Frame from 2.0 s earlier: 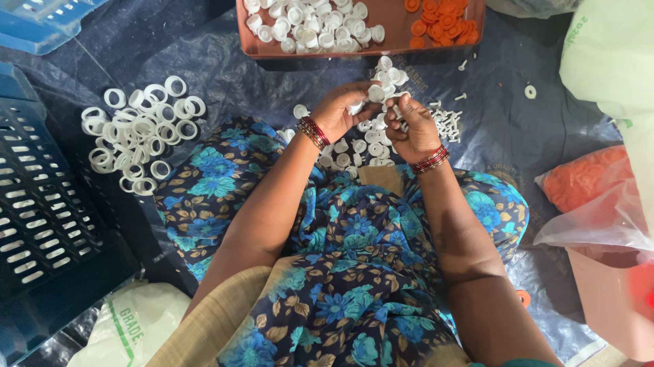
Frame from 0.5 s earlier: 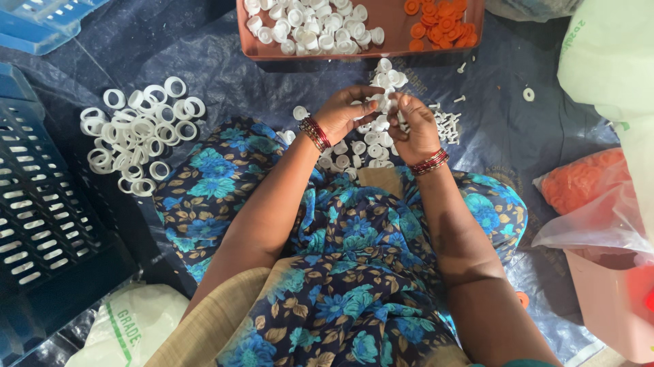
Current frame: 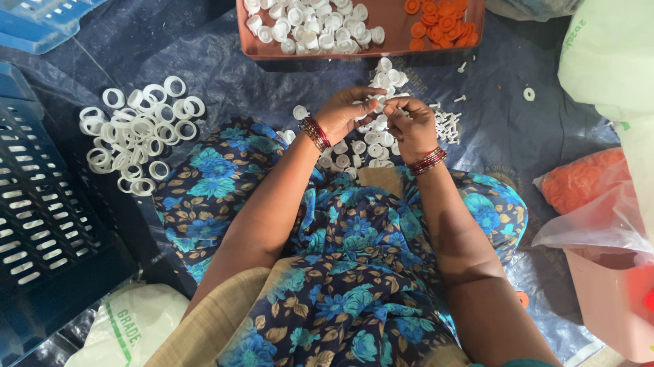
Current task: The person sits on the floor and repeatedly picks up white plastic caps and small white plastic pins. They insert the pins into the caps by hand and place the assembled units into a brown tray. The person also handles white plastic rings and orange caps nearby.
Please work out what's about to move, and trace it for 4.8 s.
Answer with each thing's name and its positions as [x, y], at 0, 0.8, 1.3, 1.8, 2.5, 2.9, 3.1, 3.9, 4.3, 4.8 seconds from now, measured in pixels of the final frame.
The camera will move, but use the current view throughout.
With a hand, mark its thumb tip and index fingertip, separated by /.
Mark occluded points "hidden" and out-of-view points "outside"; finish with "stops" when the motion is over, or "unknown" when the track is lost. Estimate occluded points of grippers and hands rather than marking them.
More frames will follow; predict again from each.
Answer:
handful of small white pins: [403, 115] [396, 125] [392, 124] [394, 123] [403, 114] [403, 115] [398, 124] [392, 126] [396, 122] [400, 116]
white plastic cap: [378, 102] [281, 42] hidden hidden hidden hidden hidden hidden hidden hidden
white plastic cap: hidden [287, 73] [350, 94] [368, 93] [382, 103] [378, 98] [319, 39] hidden hidden hidden
white plastic cap: hidden [359, 108] [359, 108] [359, 108] [359, 108] [359, 108] [359, 108] [367, 95] [378, 103] [380, 99]
left hand: [373, 104]/[382, 96] [277, 46]/[281, 45] [346, 81]/[350, 74] [366, 89]/[364, 85] [377, 97]/[378, 95] [378, 104]/[381, 96] [320, 51]/[315, 49] [366, 95]/[375, 87] [377, 105]/[377, 100] [382, 106]/[381, 95]
right hand: [388, 108]/[388, 105] [393, 104]/[386, 104] [392, 111]/[387, 108] [391, 112]/[385, 104] [389, 108]/[393, 100] [387, 105]/[387, 105] [397, 110]/[391, 100] [390, 108]/[383, 107] [403, 101]/[391, 110] [391, 107]/[390, 103]

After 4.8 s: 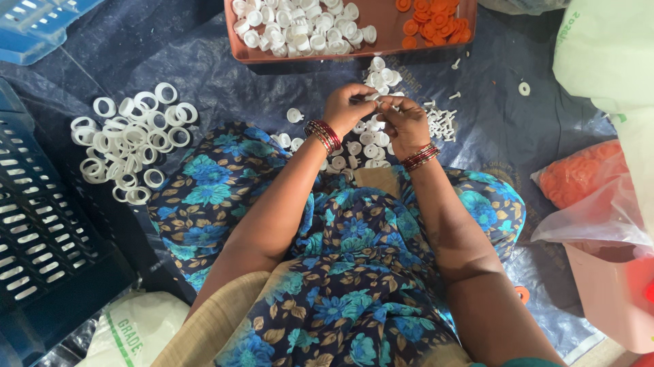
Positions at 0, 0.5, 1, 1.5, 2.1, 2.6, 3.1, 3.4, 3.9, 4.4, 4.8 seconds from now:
handful of small white pins: [393, 114] [396, 115] hidden hidden [471, 109] [462, 107] [410, 125] [406, 125] [414, 119] [408, 120] [405, 119]
white plastic cap: [373, 98] [374, 99] [308, 21] hidden hidden hidden hidden hidden hidden hidden hidden
white plastic cap: hidden hidden [370, 90] [374, 91] [362, 94] [370, 93] [383, 102] [383, 103] [368, 89] hidden hidden
left hand: [376, 104]/[375, 94] [373, 104]/[369, 97] [314, 51]/[297, 39] [367, 112]/[368, 99] [361, 87]/[363, 90] [368, 87]/[369, 89] [383, 112]/[388, 93] [383, 114]/[388, 93] [366, 87]/[367, 74] [359, 117]/[362, 108] [364, 112]/[362, 106]
right hand: [384, 105]/[383, 101] [380, 106]/[381, 105] [454, 96]/[451, 100] [441, 95]/[458, 103] [490, 87]/[476, 95] [476, 86]/[462, 87] [405, 107]/[400, 101] [398, 107]/[392, 102] [423, 96]/[416, 102] [414, 96]/[400, 97] [408, 104]/[397, 102]

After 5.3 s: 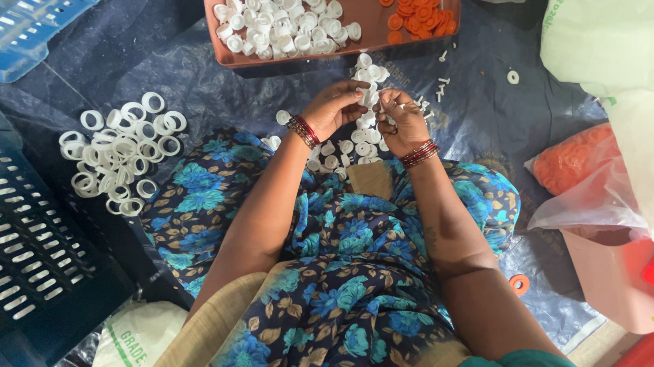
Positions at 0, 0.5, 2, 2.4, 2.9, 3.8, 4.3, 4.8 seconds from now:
white plastic cap: [283, 117] [283, 117] [316, 108] [350, 89] [357, 94] [364, 98] [371, 99] [284, 45]
left hand: [358, 92]/[366, 87] [358, 92]/[367, 84] [320, 116]/[315, 103] [349, 86]/[354, 82] [353, 94]/[363, 86] [361, 100]/[371, 89] [367, 107]/[372, 95] [308, 56]/[287, 44]
right hand: [387, 97]/[383, 95] [381, 101]/[379, 96] [389, 96]/[371, 98] [390, 97]/[383, 96] [386, 98]/[377, 96] [377, 106]/[375, 99] [376, 106]/[381, 102] [393, 96]/[390, 91]

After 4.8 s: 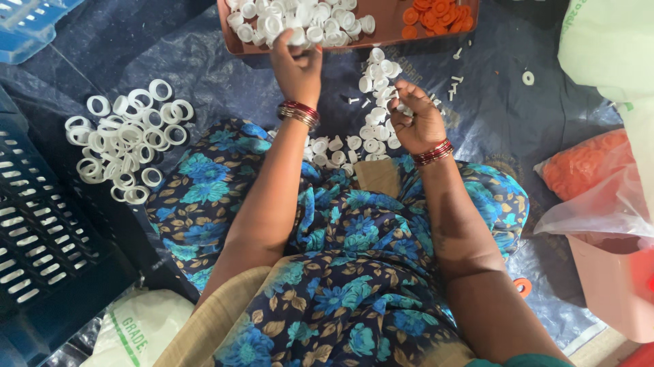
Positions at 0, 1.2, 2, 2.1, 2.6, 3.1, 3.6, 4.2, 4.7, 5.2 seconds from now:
handful of small white pins: [405, 108] [399, 112] hidden hidden hidden hidden hidden [384, 111] [386, 95] [383, 106]
white plastic cap: hidden [373, 95] [386, 97] [385, 98] hidden hidden hidden hidden hidden hidden
white plastic cap: hidden hidden hidden hidden hidden hidden hidden [349, 90] [362, 85] [317, 46]
left hand: [320, 49]/[300, 35] [375, 83]/[363, 88] [386, 107]/[384, 96] [384, 101]/[380, 86] [316, 49]/[302, 44] [327, 80]/[321, 78] [296, 127]/[292, 124] [350, 91]/[350, 83] [362, 91]/[362, 78] [320, 51]/[314, 38]
right hand: [406, 92]/[403, 86] [383, 102]/[382, 97] [393, 107]/[395, 103] [391, 103]/[392, 101] [369, 105]/[368, 101] [359, 112]/[359, 112] [354, 129]/[357, 119] [374, 97]/[374, 94] [367, 92]/[373, 90] [378, 88]/[376, 87]

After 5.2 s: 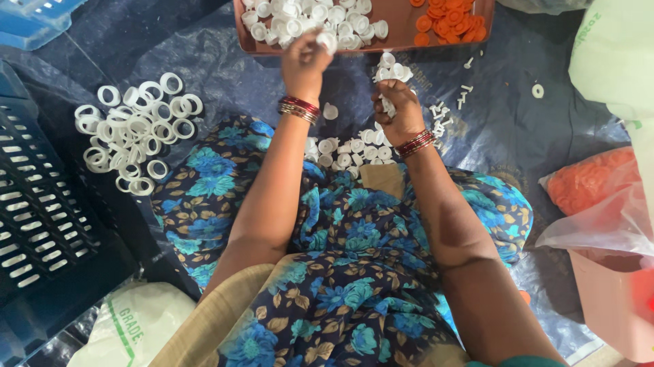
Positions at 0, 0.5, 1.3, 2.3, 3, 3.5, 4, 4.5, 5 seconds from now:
handful of small white pins: [387, 105] [387, 107] [390, 108] [398, 101] [397, 97] [396, 95] [395, 96] [395, 101] [394, 96]
white plastic cap: [330, 111] [342, 112] [361, 113] [373, 92] hidden hidden hidden hidden hidden
white plastic cap: hidden hidden hidden hidden hidden [359, 90] [356, 78] [361, 84] [371, 83]
left hand: [329, 46]/[323, 33] [337, 107]/[339, 102] [355, 110]/[355, 107] [371, 100]/[371, 89] [356, 73]/[351, 57] [356, 101]/[360, 78] [357, 76]/[360, 69] [363, 83]/[365, 74] [369, 91]/[376, 75]
right hand: [384, 87]/[382, 86] [377, 96]/[381, 89] [384, 93]/[382, 89] [377, 96]/[385, 96] [406, 76]/[412, 64] [379, 93]/[380, 83] [401, 78]/[382, 77] [387, 85]/[387, 83] [375, 89]/[377, 86]

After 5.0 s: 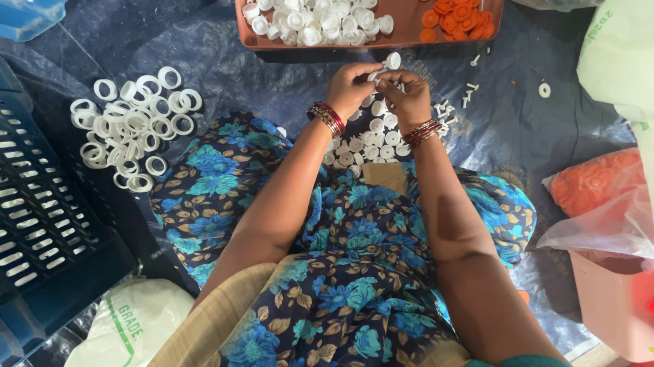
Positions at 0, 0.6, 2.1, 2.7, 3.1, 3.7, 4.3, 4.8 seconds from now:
white plastic cap: [375, 75] [325, 28] hidden hidden hidden hidden hidden hidden
white plastic cap: hidden [352, 87] [344, 25] hidden hidden hidden hidden hidden
left hand: [373, 85]/[381, 67] [342, 45]/[324, 27] [353, 51]/[339, 27] [365, 88]/[366, 81] [367, 81]/[374, 63] [371, 84]/[376, 65] [380, 79]/[383, 62] [362, 103]/[371, 92]
right hand: [380, 83]/[382, 79] [406, 72]/[396, 59] [406, 75]/[405, 69] [403, 69]/[394, 71] [395, 71]/[386, 74] [390, 73]/[384, 76] [397, 71]/[398, 74] [413, 63]/[406, 71]

